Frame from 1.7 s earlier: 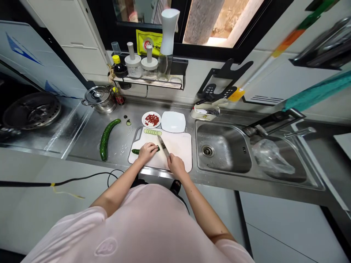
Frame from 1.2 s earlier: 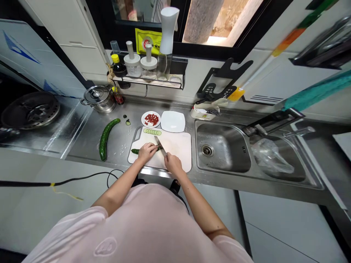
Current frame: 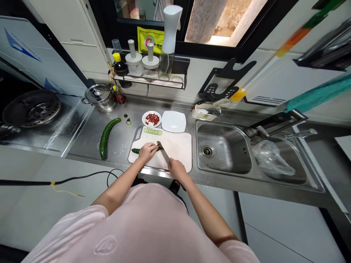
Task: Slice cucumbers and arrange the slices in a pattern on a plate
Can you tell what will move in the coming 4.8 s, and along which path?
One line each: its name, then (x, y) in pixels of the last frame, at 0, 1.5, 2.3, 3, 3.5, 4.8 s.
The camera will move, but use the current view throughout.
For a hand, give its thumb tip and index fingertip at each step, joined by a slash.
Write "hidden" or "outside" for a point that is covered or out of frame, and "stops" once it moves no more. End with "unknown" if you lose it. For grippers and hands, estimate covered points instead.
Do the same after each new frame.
kitchen knife: (165, 155) (163, 153) (161, 149) stops
right hand: (170, 163)/(170, 164) (167, 160)/(166, 160) (164, 155)/(164, 156) stops

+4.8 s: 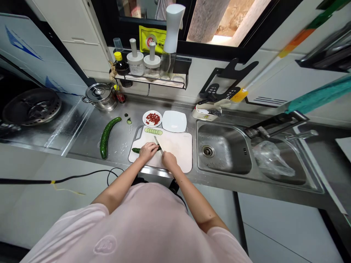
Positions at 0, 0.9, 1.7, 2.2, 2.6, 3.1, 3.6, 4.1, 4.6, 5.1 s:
kitchen knife: (161, 148) (162, 152) (161, 150) (163, 153) (160, 147) (164, 155) (170, 156) (174, 156) (175, 157) (176, 157)
cucumber slice: hidden hidden hidden hidden hidden hidden hidden (168, 149) (168, 148) (162, 133)
left hand: (158, 148)/(159, 147) (158, 148)/(159, 147) (158, 148)/(159, 147) (158, 148)/(159, 147) (158, 148)/(159, 147) (158, 148)/(159, 147) (157, 149)/(158, 147) (160, 145)/(161, 141) (166, 146)/(167, 146) (161, 134)/(161, 133)
right hand: (165, 156)/(164, 156) (167, 160)/(166, 160) (165, 157)/(165, 158) (167, 161)/(166, 161) (164, 154)/(163, 154) (169, 164)/(168, 164) (175, 163)/(175, 161) (178, 162)/(179, 154) (179, 164)/(180, 156) (182, 166)/(183, 158)

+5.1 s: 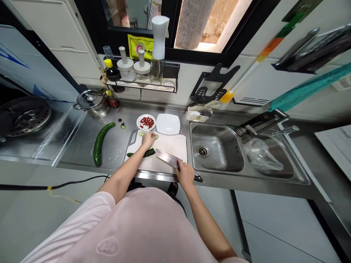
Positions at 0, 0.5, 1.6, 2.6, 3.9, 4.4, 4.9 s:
kitchen knife: (171, 160) (171, 159) (169, 153) stops
shorter cut cucumber: (141, 154) (141, 154) (142, 154) (121, 145) stops
cucumber slice: (156, 136) (156, 136) (156, 136) (156, 136) (156, 136) (157, 137) (149, 145)
left hand: (155, 137)/(155, 136) (154, 136)/(156, 136) (146, 158)/(149, 150) (127, 142)/(122, 139) (155, 138)/(156, 134) (156, 136)/(157, 135) (148, 145)/(147, 144)
right hand: (178, 169)/(178, 160) (178, 168)/(178, 160) (175, 161)/(175, 159) stops

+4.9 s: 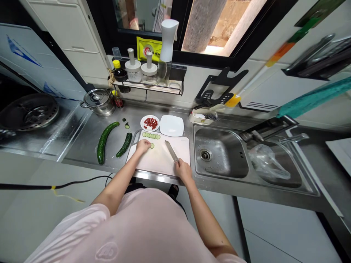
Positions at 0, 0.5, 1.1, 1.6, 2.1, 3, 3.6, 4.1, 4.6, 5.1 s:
kitchen knife: (173, 153) (165, 155) (160, 156) (158, 155) (160, 157) (158, 154) (161, 158) (158, 155) stops
right hand: (177, 162)/(178, 163) (171, 162)/(172, 163) (166, 162)/(166, 163) (168, 164)/(165, 162) (170, 166)/(166, 164) (167, 164)/(164, 162) (171, 168)/(168, 166) (167, 163)/(164, 162) stops

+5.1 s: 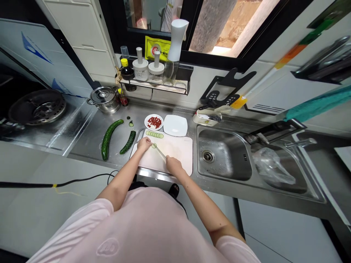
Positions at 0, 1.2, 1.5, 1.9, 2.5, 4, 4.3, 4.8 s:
kitchen knife: (161, 153) (165, 158) (169, 156) (177, 155) stops
cucumber slice: (154, 145) (154, 145) (154, 145) (154, 145) (152, 142) (147, 137) stops
cucumber slice: (161, 136) (161, 136) (161, 136) (161, 136) (161, 136) (161, 136) (161, 136) (158, 145)
left hand: (152, 144)/(150, 143) (151, 144)/(150, 143) (152, 144)/(151, 142) (153, 146)/(154, 144) (151, 141)/(150, 141) (160, 137)/(161, 133) (160, 136)/(162, 134) (157, 144)/(156, 143)
right hand: (171, 163)/(167, 161) (174, 170)/(172, 167) (173, 165)/(174, 164) (179, 166)/(180, 161) (180, 167)/(184, 159) (180, 167)/(183, 169) stops

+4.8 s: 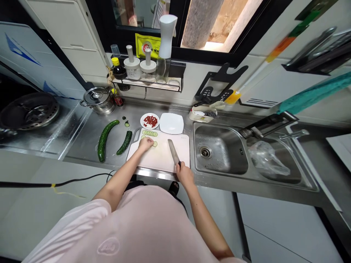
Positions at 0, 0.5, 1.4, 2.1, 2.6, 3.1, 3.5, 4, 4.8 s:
kitchen knife: (174, 153) (164, 157) (161, 158) (160, 159) (162, 160) (161, 158) (160, 158) (161, 158) (164, 163)
right hand: (178, 165)/(180, 166) (169, 168)/(171, 169) (166, 168)/(168, 168) (166, 170)/(168, 171) (169, 174)/(171, 174) (166, 169)/(169, 170) (166, 169)/(168, 169) (167, 168)/(168, 168) (170, 175)/(172, 176)

